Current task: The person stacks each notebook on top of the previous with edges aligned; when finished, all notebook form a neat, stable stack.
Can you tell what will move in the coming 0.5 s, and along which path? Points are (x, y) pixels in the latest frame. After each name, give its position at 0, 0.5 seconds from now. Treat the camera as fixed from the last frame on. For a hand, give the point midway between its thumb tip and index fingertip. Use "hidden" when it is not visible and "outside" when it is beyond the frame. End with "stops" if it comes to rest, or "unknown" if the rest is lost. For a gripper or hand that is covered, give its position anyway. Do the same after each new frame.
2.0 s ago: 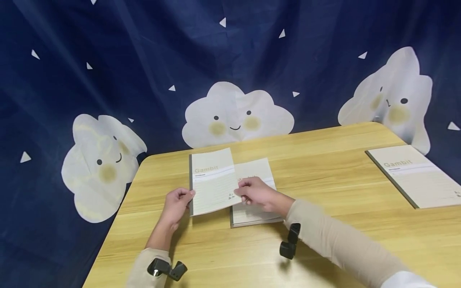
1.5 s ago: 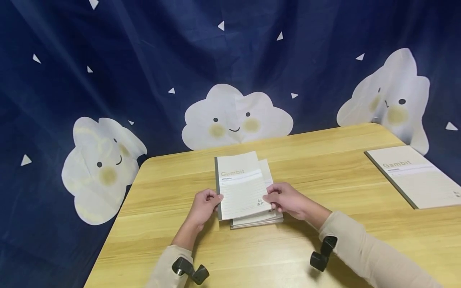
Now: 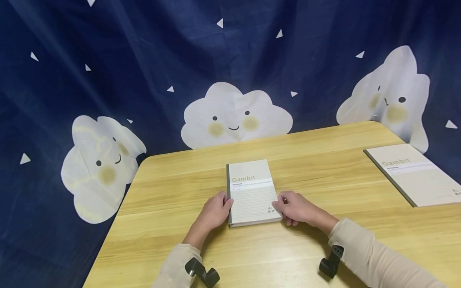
right hand: (277, 209) (286, 200)

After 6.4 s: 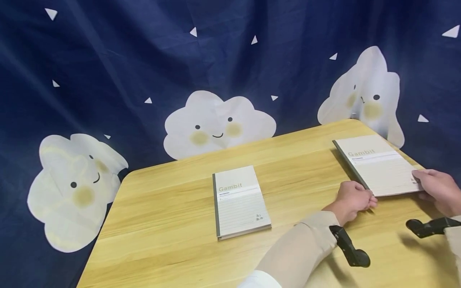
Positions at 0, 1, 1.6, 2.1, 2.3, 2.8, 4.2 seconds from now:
white Gambit notebook: (378, 164) (323, 153) (279, 164) (251, 180) (245, 184) (238, 192) hidden
left hand: (372, 195) (298, 182) (256, 195) (227, 213) (221, 219) (215, 230) unknown

